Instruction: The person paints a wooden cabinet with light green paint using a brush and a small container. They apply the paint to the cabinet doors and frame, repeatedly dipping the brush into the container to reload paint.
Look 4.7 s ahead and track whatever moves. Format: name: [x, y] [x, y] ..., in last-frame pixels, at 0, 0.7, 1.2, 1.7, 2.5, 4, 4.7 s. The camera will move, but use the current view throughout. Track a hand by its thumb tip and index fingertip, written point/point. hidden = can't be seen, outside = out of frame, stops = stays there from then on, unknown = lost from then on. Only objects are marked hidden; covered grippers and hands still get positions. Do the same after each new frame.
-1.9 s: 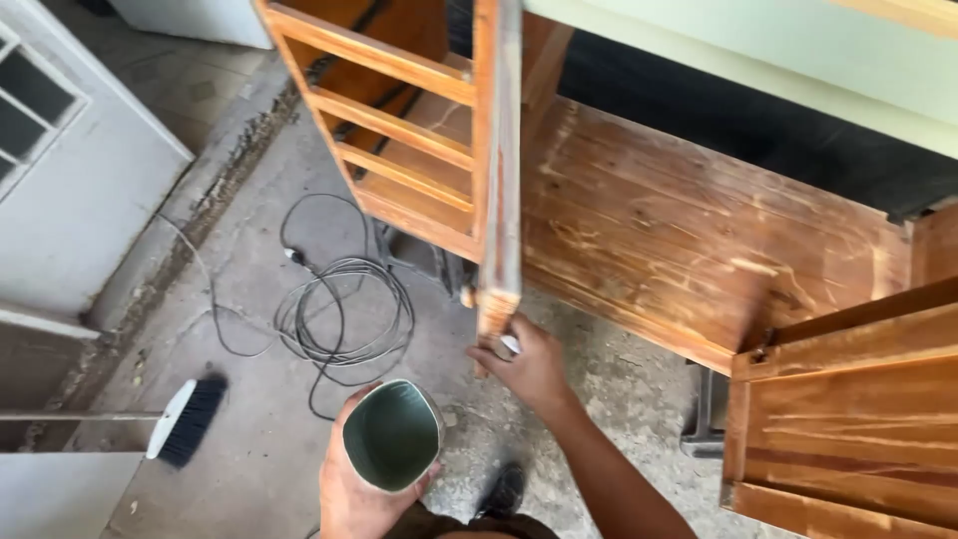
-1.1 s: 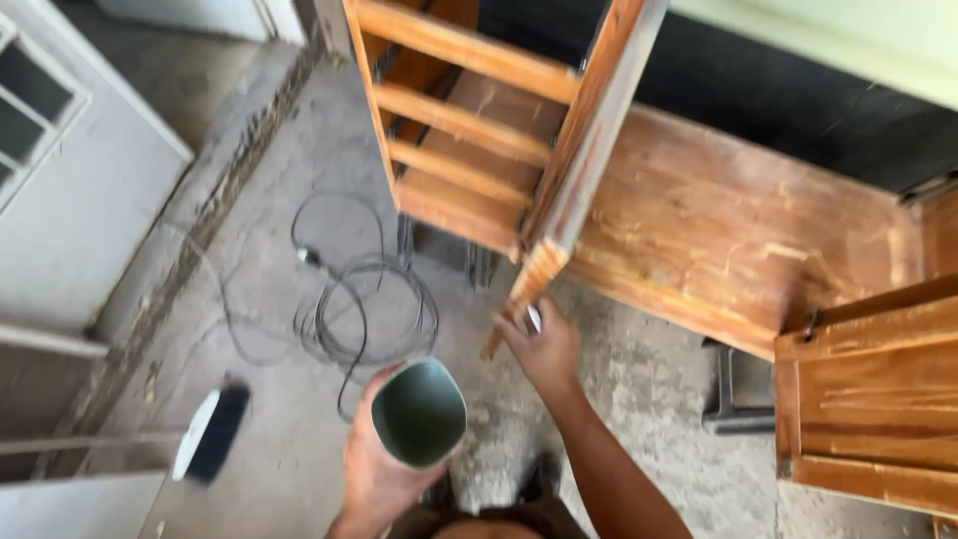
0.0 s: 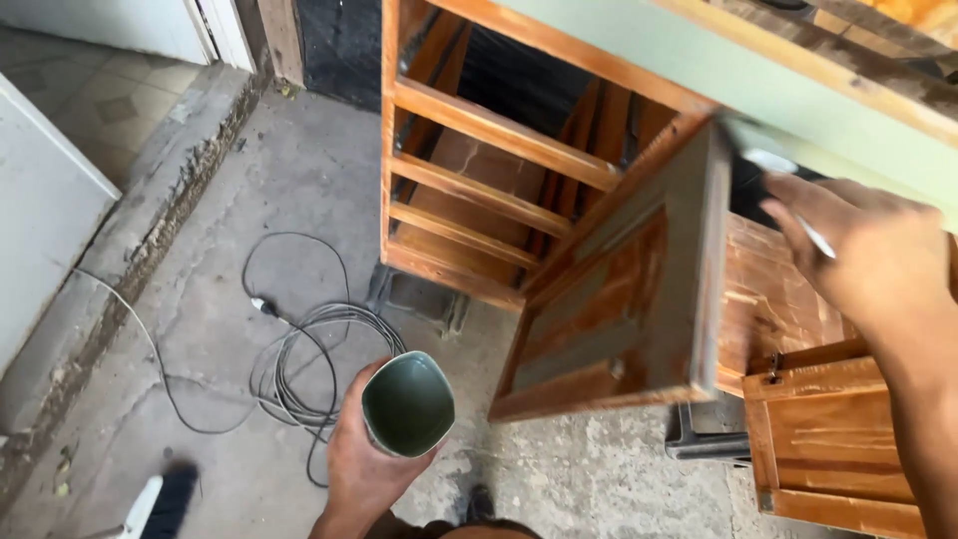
small paint container: [407, 404] [376, 371] [390, 381] [401, 390] [412, 408] [381, 384] [322, 322]
white-handled paintbrush: [769, 162] [807, 179] [785, 166] [803, 200] [852, 230] [804, 247] [576, 231]
left hand: [448, 441]/[384, 363] [416, 404]/[356, 334] [432, 416]/[373, 345] [449, 425]/[381, 349] [469, 443]/[388, 392] [435, 422]/[359, 368] [360, 362]/[310, 282]
right hand: [768, 208]/[769, 182] [817, 234]/[828, 209] [803, 210]/[803, 188] [823, 235]/[819, 228] [855, 264]/[854, 246] [847, 282]/[841, 277] [510, 280]/[540, 304]

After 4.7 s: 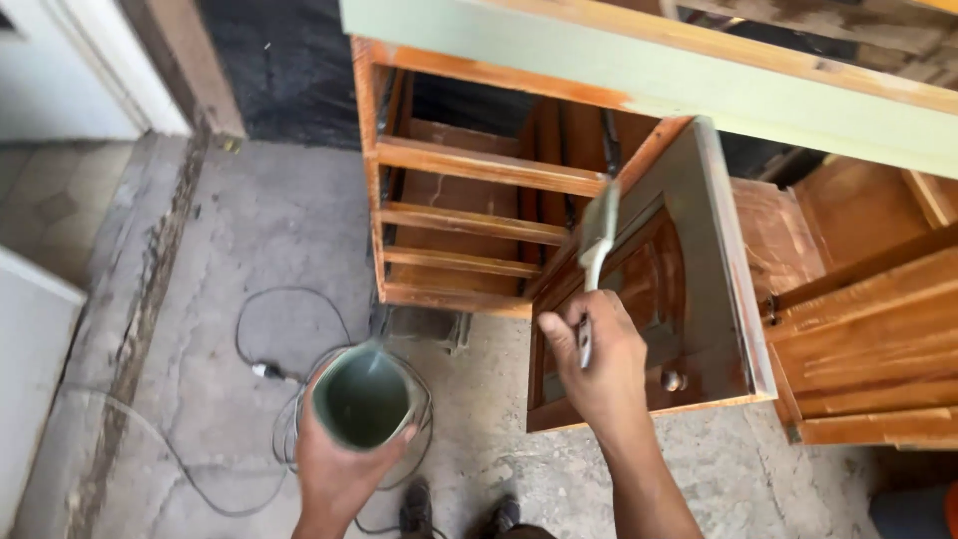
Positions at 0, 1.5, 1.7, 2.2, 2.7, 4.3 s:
small paint container: [364, 398] [375, 389] [398, 381] [466, 366] [492, 327] hidden
white-handled paintbrush: [594, 258] [634, 446] [714, 427] [741, 332] [749, 376] [734, 389]
partly green cabinet door with knob: [647, 284] [658, 293] [693, 293] [698, 239] [708, 267] [702, 301]
left hand: [412, 427]/[341, 362] [422, 426]/[364, 369] [440, 417]/[382, 358] [516, 394]/[441, 338] [518, 357]/[472, 300] unknown
right hand: [544, 319]/[575, 333] [651, 423]/[660, 438] [724, 403]/[733, 399] [757, 292]/[752, 294] [772, 347]/[766, 345] [750, 371]/[760, 386]

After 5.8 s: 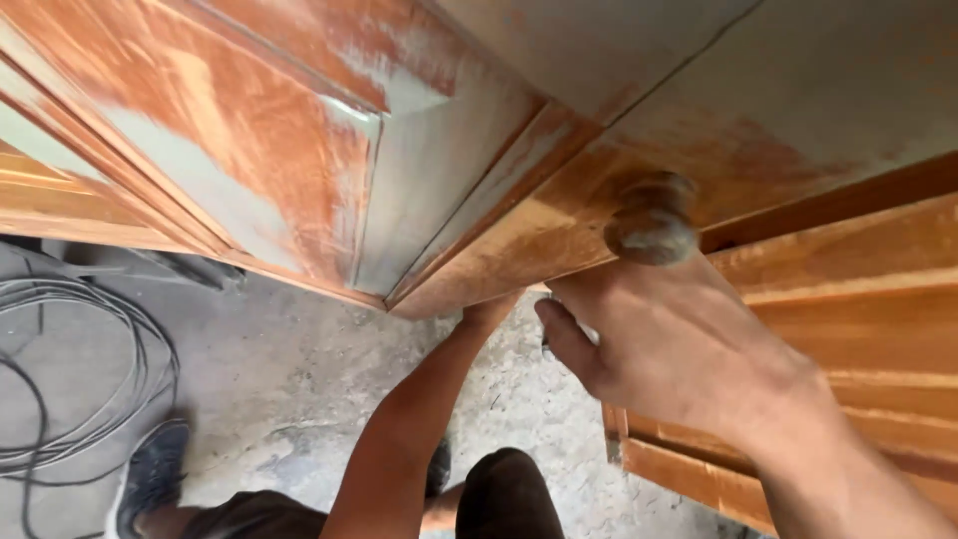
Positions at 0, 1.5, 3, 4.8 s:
partly green cabinet door with knob: [404, 127] [391, 216] [472, 295] [487, 317]
left hand: [533, 303]/[510, 257] outside unknown
right hand: [541, 327]/[591, 346] [421, 490]/[448, 436] [396, 523]/outside [449, 503]/outside

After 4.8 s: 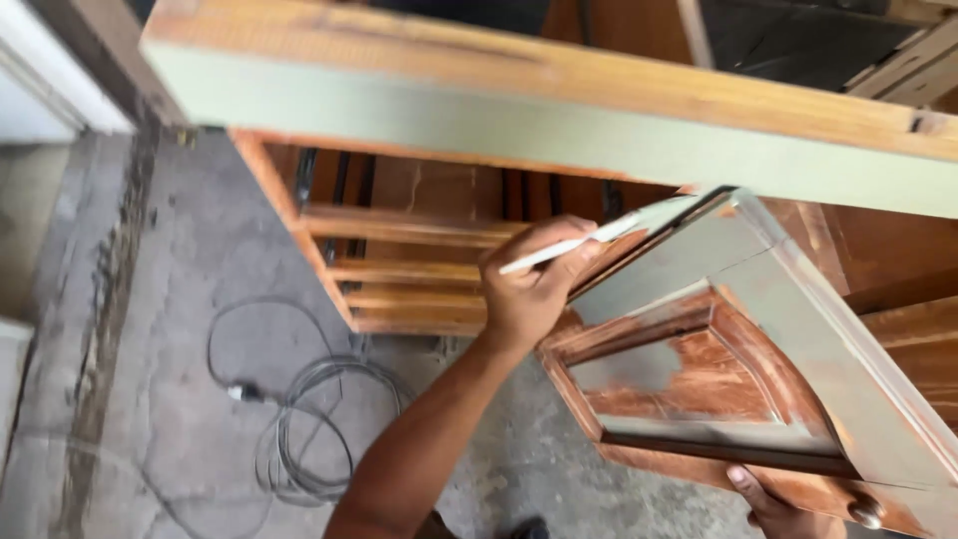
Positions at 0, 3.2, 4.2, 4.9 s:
white-handled paintbrush: [611, 232] [546, 309] [514, 391] [537, 380]
partly green cabinet door with knob: [726, 359] [661, 348] [748, 262] [748, 262]
left hand: [599, 234]/[591, 225] [545, 315]/[541, 306] [495, 395]/[510, 409] [502, 410]/[538, 393]
right hand: [727, 473]/[748, 499] [793, 474]/[788, 458] [660, 405]/[664, 399] [505, 430]/[533, 380]

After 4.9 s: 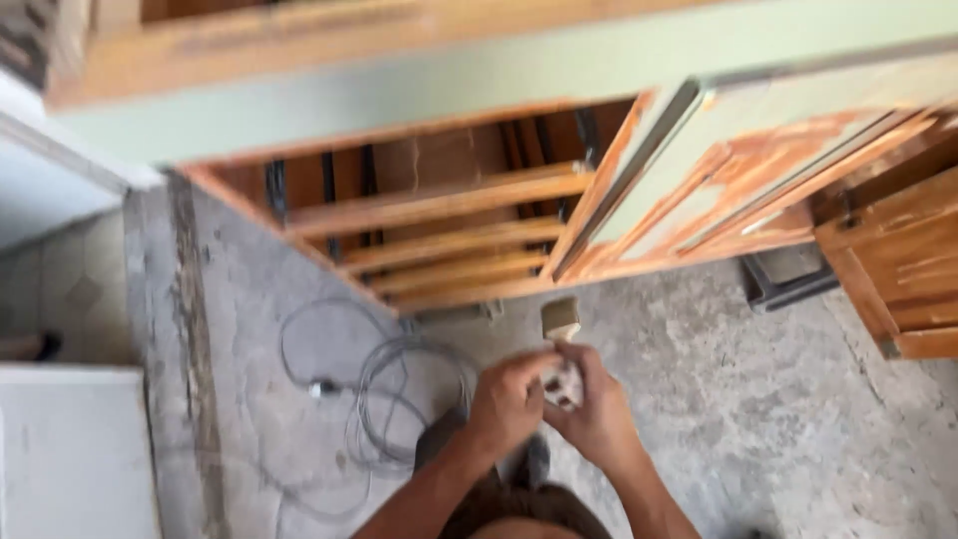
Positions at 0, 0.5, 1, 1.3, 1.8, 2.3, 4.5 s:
white-handled paintbrush: [561, 344] [676, 205] [630, 266] [672, 291] [649, 236] [623, 280] outside
left hand: [532, 381]/[564, 357] [405, 383]/[440, 376] [388, 411]/[397, 394] [400, 380]/[398, 386] [401, 442]/[394, 464] [391, 431]/[386, 444] [548, 418]/[522, 437]
right hand: [542, 399]/[559, 345] [709, 272]/[678, 285] [649, 311]/[639, 321] [689, 329]/[670, 353] [631, 291]/[621, 282] [619, 322]/[607, 322] outside

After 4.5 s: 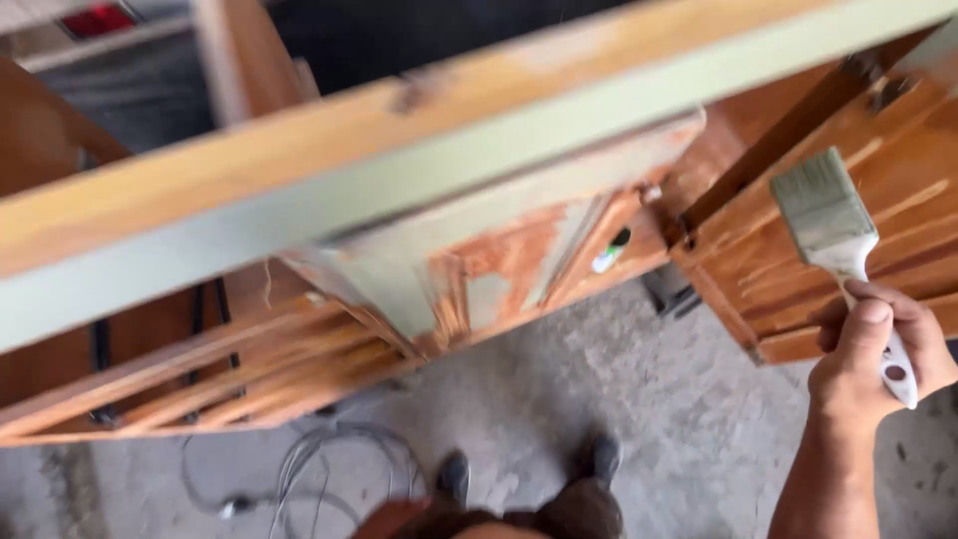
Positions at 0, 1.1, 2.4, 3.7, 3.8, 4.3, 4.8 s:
small paint container: [611, 250] [660, 200] outside outside outside outside outside
white-handled paintbrush: [843, 255] hidden [722, 473] [608, 439] [601, 425] [502, 320] [579, 273]
left hand: [442, 491]/[419, 517] [609, 258]/[567, 235] [659, 477]/[631, 421] [545, 454]/[516, 381] [523, 447]/[492, 372] [439, 447]/[380, 374] [442, 453]/[376, 388]

